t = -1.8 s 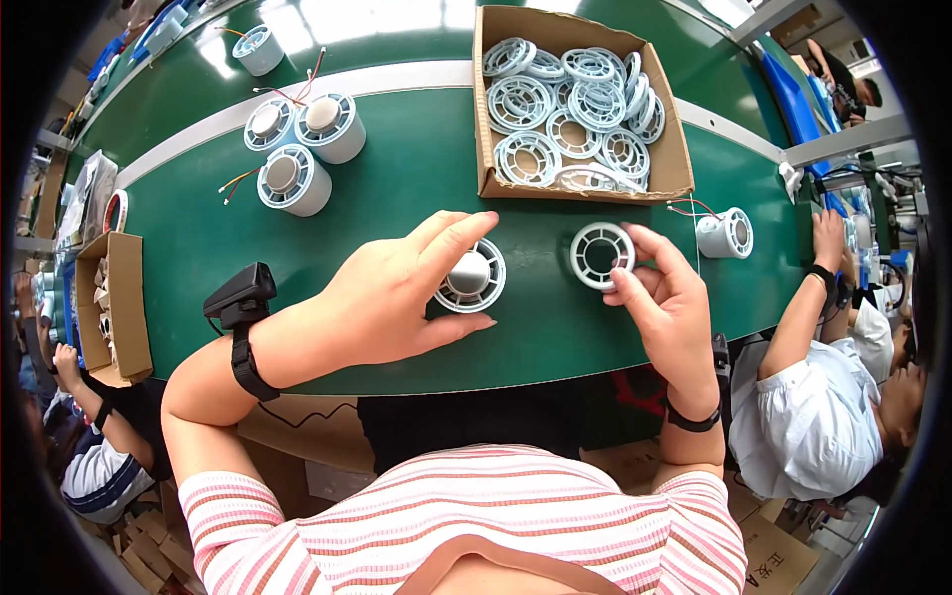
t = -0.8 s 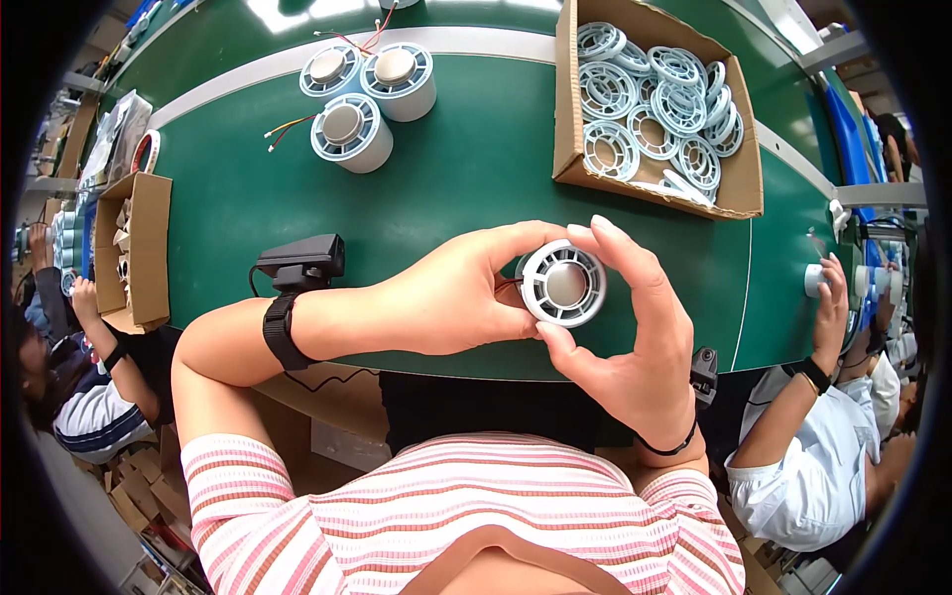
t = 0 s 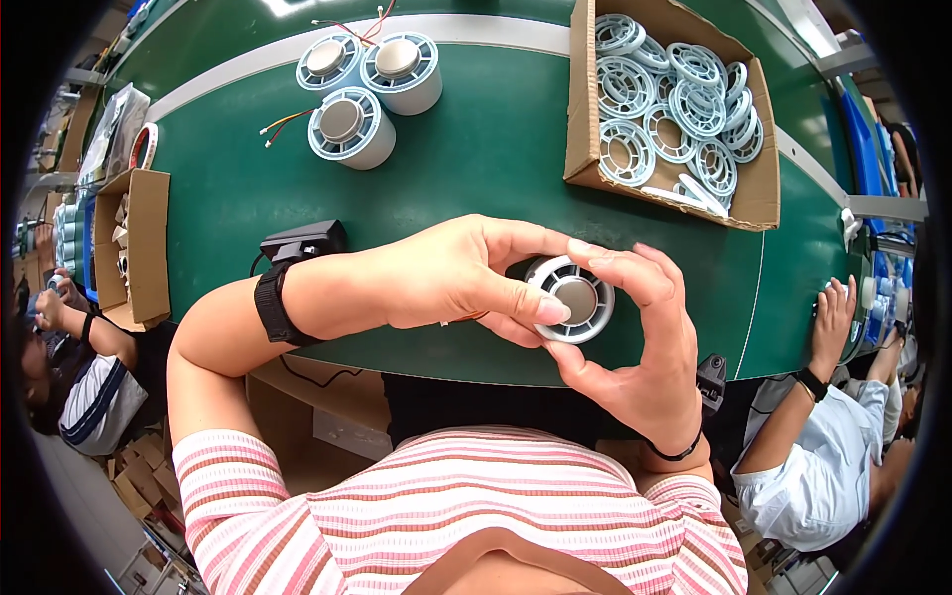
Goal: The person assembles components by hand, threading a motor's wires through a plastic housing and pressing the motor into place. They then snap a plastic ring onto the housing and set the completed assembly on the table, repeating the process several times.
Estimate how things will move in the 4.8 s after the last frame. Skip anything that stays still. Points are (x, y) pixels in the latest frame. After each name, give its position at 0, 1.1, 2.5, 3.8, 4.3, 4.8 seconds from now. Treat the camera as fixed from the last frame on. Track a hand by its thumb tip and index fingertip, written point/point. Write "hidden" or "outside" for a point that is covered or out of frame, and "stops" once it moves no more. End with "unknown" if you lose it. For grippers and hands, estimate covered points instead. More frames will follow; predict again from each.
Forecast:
light blue motor housing: (568, 297) (810, 283) (810, 283) hidden hidden hidden
light blue motor housing: (351, 128) (539, 260) (560, 291) (779, 262) (783, 263) (787, 263)
light blue motor housing: (402, 71) (402, 71) (402, 71) (406, 87) (513, 242) (515, 249)
light blue spoked plastic ring: (573, 299) (823, 285) (823, 285) hidden hidden hidden
light blue spoked plastic ring: (625, 153) (624, 151) (561, 295) (794, 268) (799, 267) (805, 267)
light blue spoked plastic ring: (671, 134) (671, 134) (671, 134) (671, 134) (683, 149) (615, 299)
left hand: (567, 308)/(586, 259) (509, 291)/(546, 233) (535, 323)/(579, 250) (394, 101)/(430, 37) (498, 270)/(535, 190) (512, 293)/(538, 204)
right hand: (566, 339)/(594, 267) (645, 133)/(655, 119) (552, 326)/(589, 245) (744, 236)/(766, 217) (706, 149)/(708, 136) (614, 305)/(619, 262)

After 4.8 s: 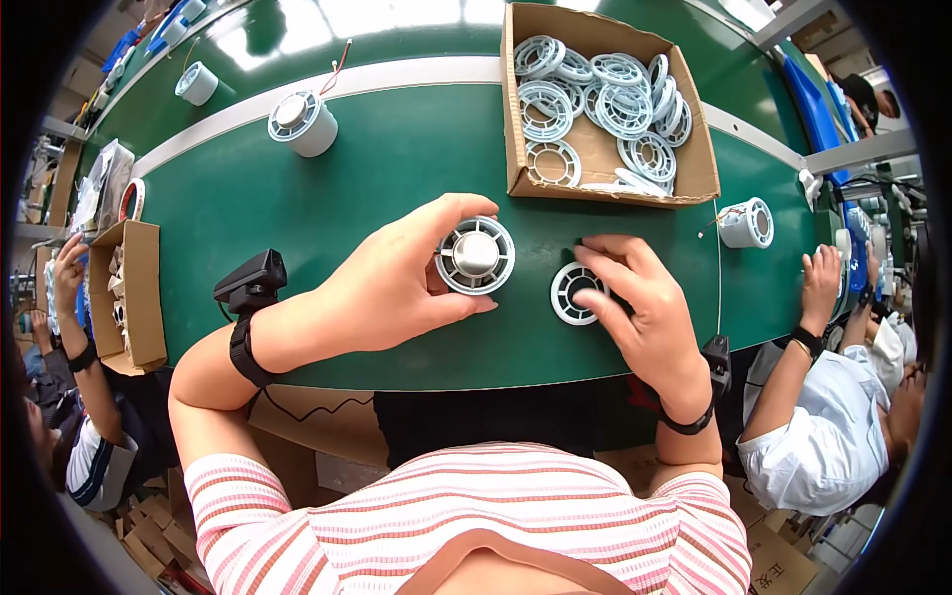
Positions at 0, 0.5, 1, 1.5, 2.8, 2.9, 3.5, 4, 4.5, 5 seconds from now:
light blue motor housing: (474, 254) (510, 292) (515, 298) (518, 297) (747, 230) (747, 230) (747, 230) hidden hidden hidden
light blue motor housing: (303, 123) (303, 123) (303, 123) (303, 123) (479, 252) (483, 253) (492, 264) (514, 277) (520, 284) (521, 289)
light blue spoked plastic ring: (580, 293) (541, 296) (524, 299) (527, 299) (763, 225) (763, 225) hidden hidden hidden hidden
light blue spoked plastic ring: hidden hidden hidden hidden (607, 253) (588, 273) (580, 285) (589, 280) (522, 284) (526, 290)
left hand: (483, 302)/(493, 217) (512, 333)/(535, 257) (513, 340)/(544, 258) (515, 313)/(535, 271) (474, 300)/(495, 200) (483, 302)/(499, 200) (482, 311)/(520, 227) (501, 322)/(533, 245) (506, 321)/(535, 247) (505, 326)/(531, 254)
right hand: (582, 300)/(578, 259) (539, 332)/(581, 230) (526, 340)/(539, 247) (529, 337)/(524, 270) (636, 247)/(634, 210) (616, 279)/(616, 243) (592, 324)/(595, 260) (576, 319)/(593, 242) (516, 318)/(531, 246) (508, 329)/(543, 260)

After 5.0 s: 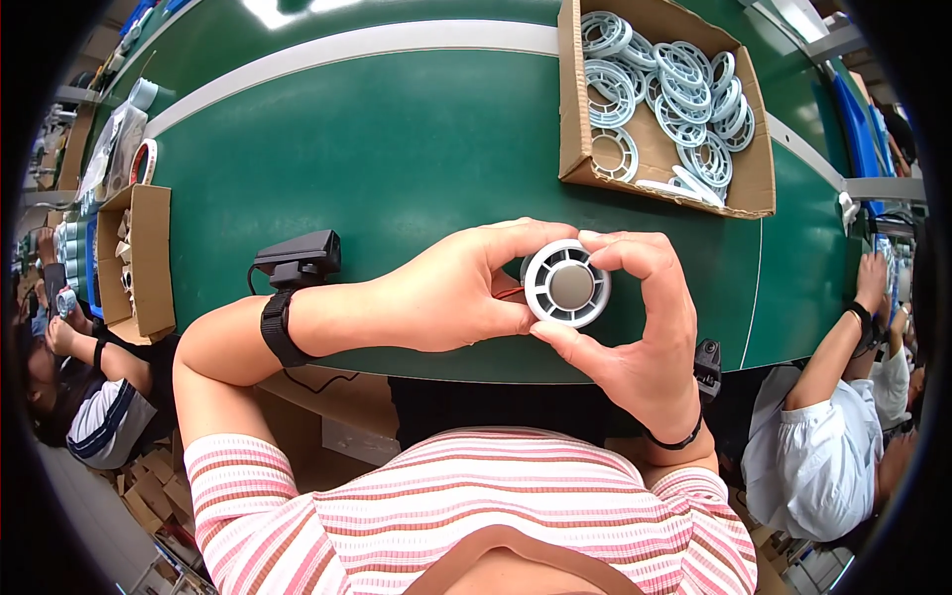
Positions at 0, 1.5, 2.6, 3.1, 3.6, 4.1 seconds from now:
light blue motor housing: (565, 283) (773, 263) hidden hidden hidden hidden
light blue spoked plastic ring: (568, 283) (778, 264) hidden hidden hidden hidden
cardboard box of rings: (663, 107) (663, 107) (661, 109) (676, 106) (693, 83) (700, 68)
light blue plastic housing: outside outside (808, 67) outside hidden hidden
left hand: (541, 317)/(575, 242) (527, 299)/(552, 233) outside (564, 21)/(564, 4) (555, 36)/(551, 12) (563, 35)/(553, 13)
right hand: (545, 322)/(595, 257) (760, 273)/(787, 236) (788, 69)/(798, 59) outside outside outside

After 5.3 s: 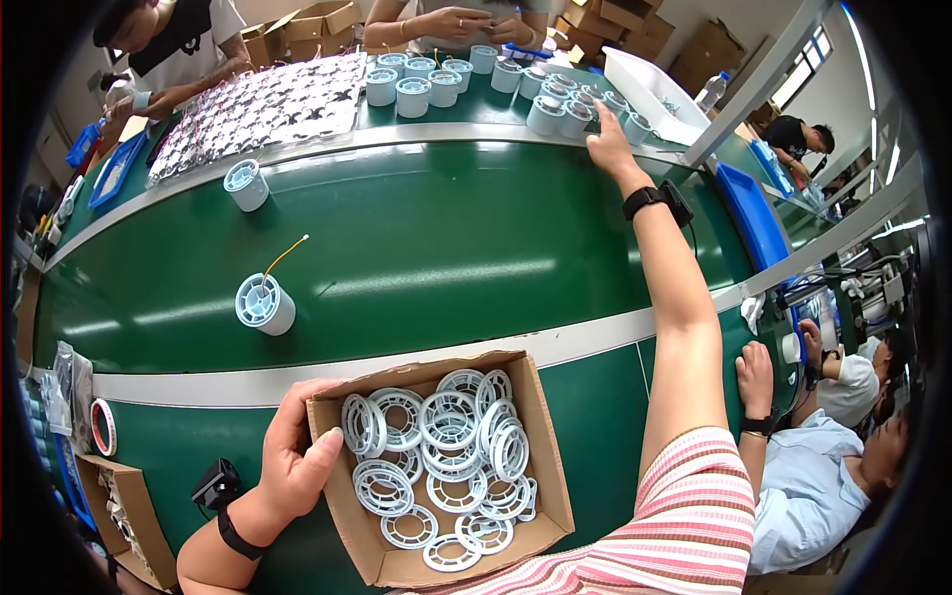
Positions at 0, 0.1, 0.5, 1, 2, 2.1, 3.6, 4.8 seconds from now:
cardboard box of rings: (440, 467) (441, 466) (439, 466) (440, 473) (555, 454) stops
light blue motor housing: hidden hidden hidden hidden (305, 259) (267, 301) (236, 493) (236, 493)
light blue motor housing: hidden hidden hidden hidden (311, 327) (287, 378) (274, 542) (274, 542)
left hand: (339, 437)/(339, 384) (338, 437)/(338, 384) (340, 441)/(338, 386) (342, 443)/(342, 388) (233, 341)/(238, 325) (221, 331)/(224, 315) (185, 325)/(189, 313) (171, 317)/(185, 307)
right hand: (585, 130)/(593, 97) (575, 128)/(589, 94) (515, 118)/(540, 83) (507, 123)/(528, 93) (317, 365)/(293, 276) (310, 409)/(274, 332) (559, 111)/(553, 81) (309, 425)/(263, 400)

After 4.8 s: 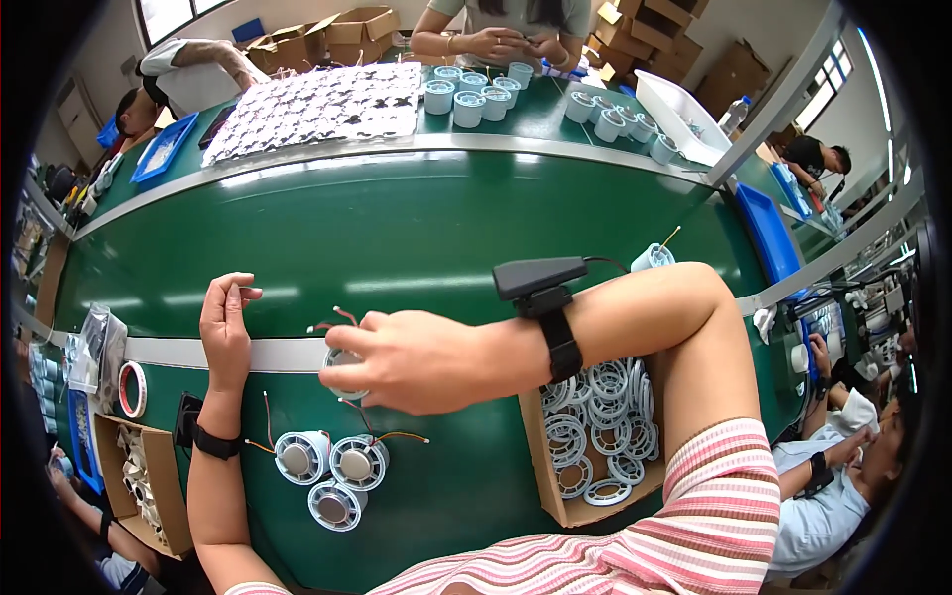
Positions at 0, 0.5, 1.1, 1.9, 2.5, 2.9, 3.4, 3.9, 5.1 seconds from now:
cardboard box of rings: (598, 433) (598, 433) (598, 433) (598, 433) (598, 433) (598, 433) (603, 360) (563, 354) (565, 372)
light blue motor housing: (347, 372) (329, 435) stops
light blue motor housing: hidden (409, 429) (409, 429) (409, 429) (409, 429) (409, 429) (435, 474) (451, 491) (495, 492)
light blue motor housing: hidden hidden hidden (517, 148) (384, 391) (399, 464) stops
light blue motor housing: hidden hidden hidden hidden (385, 347) (387, 412) stops
left hand: (231, 286)/(246, 277) (233, 294)/(243, 281) (226, 299)/(231, 284) (239, 283)/(240, 273) (238, 278)/(239, 269) (211, 277)/(213, 266) (428, 537)/(471, 515) (450, 533)/(488, 498) (507, 536)/(512, 487)
right hand: (375, 394)/(334, 367) (441, 184)/(458, 174) (561, 109)/(574, 89) (502, 158)/(520, 135) (395, 416)/(365, 342) (524, 403)/(506, 322) (669, 368)/(670, 311) (636, 339)/(638, 293) (574, 519)/(572, 512)

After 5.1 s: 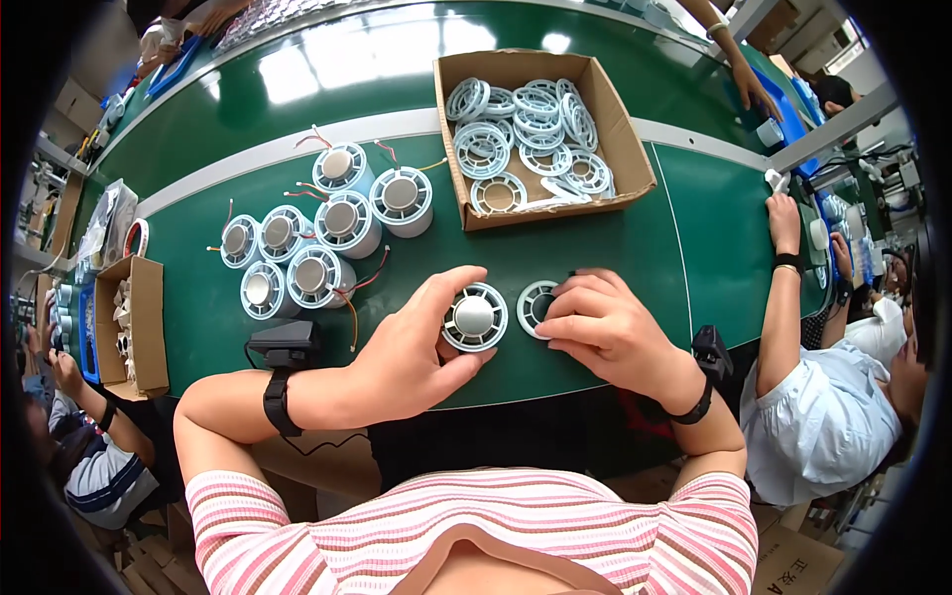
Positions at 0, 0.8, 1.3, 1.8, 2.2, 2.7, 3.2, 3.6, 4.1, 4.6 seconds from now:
light blue motor housing: (320, 277) (320, 277) (320, 277) (320, 277) (320, 277) (326, 284) (455, 333) (449, 328) (473, 332) (484, 335)
light blue motor housing: (474, 317) (513, 338) (519, 343) (519, 352) (520, 348) hidden hidden hidden hidden hidden
light blue spoked plastic ring: (543, 309) (503, 338) (510, 342) (512, 347) (515, 346) hidden hidden hidden hidden hidden
light blue spoked plastic ring: hidden hidden hidden hidden hidden hidden (565, 127) (555, 315) (539, 320) (477, 335)
left hand: (477, 356)/(480, 283) (494, 376)/(516, 298) (488, 378)/(521, 305) (496, 370)/(521, 307) (502, 363)/(514, 310) (336, 314)/(326, 265) (461, 367)/(480, 297) (460, 359)/(467, 278) (469, 372)/(485, 301) (475, 370)/(495, 295)
right hand: (563, 347)/(556, 326) (514, 375)/(518, 280) (511, 378)/(510, 296) (519, 379)/(514, 304) (522, 373)/(500, 318) (637, 186)/(636, 158) (584, 138)/(580, 116) (584, 326)/(578, 292) (531, 362)/(526, 297) (476, 370)/(467, 296)

